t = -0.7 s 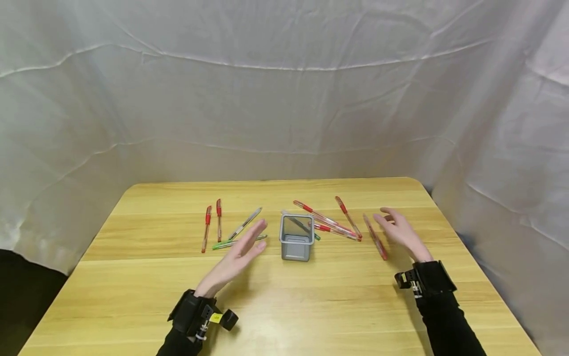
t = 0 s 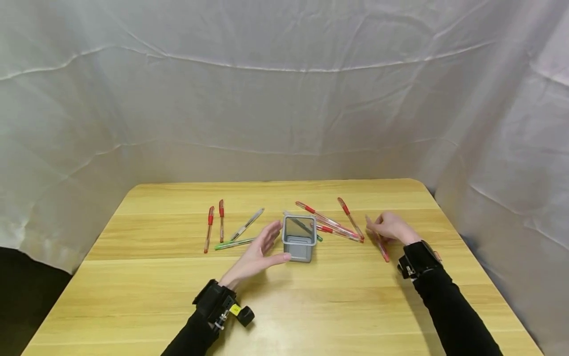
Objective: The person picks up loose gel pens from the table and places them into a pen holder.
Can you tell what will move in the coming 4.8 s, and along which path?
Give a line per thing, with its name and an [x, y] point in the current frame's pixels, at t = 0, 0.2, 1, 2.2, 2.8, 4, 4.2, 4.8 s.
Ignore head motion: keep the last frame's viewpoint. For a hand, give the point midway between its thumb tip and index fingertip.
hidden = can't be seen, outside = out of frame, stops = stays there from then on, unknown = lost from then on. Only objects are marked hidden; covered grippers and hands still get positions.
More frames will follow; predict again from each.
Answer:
red gel pen: [378, 239] [378, 239] [377, 239] [376, 234] [364, 222] [335, 213] [325, 217] [309, 230]
left hand: [285, 238] [291, 236] [293, 250] [294, 249] unknown
right hand: [372, 230] [372, 234] [373, 235] [375, 225] [367, 211] [344, 213] [332, 218] [314, 229]

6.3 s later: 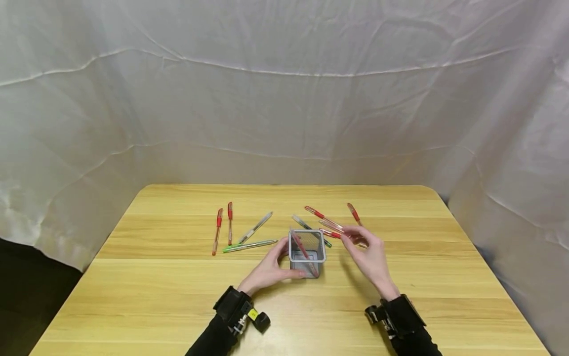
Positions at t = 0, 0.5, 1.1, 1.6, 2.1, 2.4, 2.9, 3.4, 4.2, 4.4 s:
right hand: [343, 235] [351, 234] [357, 231] [361, 226] [363, 224] [362, 223] [359, 229] [361, 224] [366, 226] [369, 224]

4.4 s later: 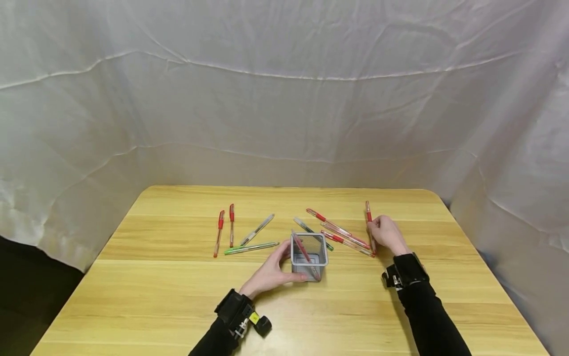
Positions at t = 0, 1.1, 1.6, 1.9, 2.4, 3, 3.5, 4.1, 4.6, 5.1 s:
red gel pen with red cap: [371, 226] [372, 220] [373, 217] [369, 217] [362, 216] [340, 225] [331, 229] [326, 233] [324, 237] [305, 252]
right hand: [371, 227] [372, 222] [370, 220] [368, 219] [358, 221] [339, 228] [330, 234] [325, 237] stops

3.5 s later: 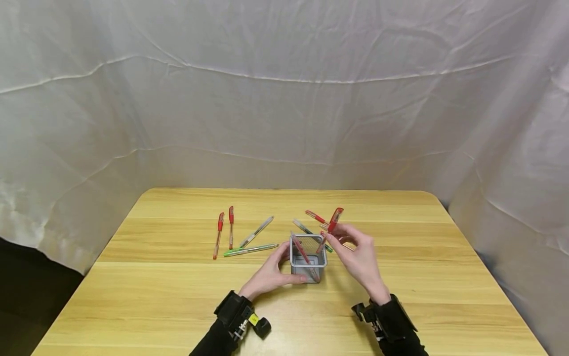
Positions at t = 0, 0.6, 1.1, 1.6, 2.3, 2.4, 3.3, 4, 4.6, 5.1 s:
red gel pen with red cap: [330, 230] [324, 234] [323, 238] [304, 253] stops
right hand: [329, 235] [324, 238] [323, 240] [324, 238] [331, 236] [332, 236] [330, 237] [321, 239] [320, 241] [325, 235]

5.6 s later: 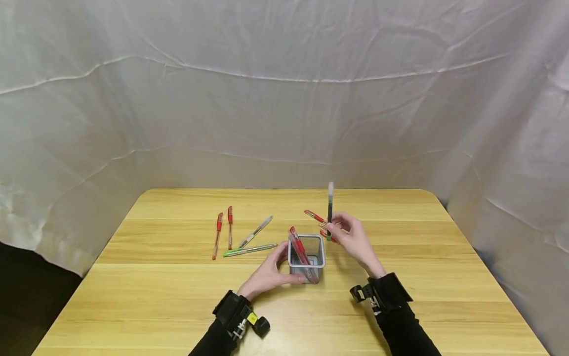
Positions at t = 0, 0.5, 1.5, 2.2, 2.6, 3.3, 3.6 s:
dark green pen with frosted cap: [330, 211] [340, 203] [326, 223] [323, 232] [323, 232] [309, 253] [309, 253]
right hand: [329, 223] [337, 216] [322, 233] [321, 239] [321, 239] [327, 242] [328, 244]

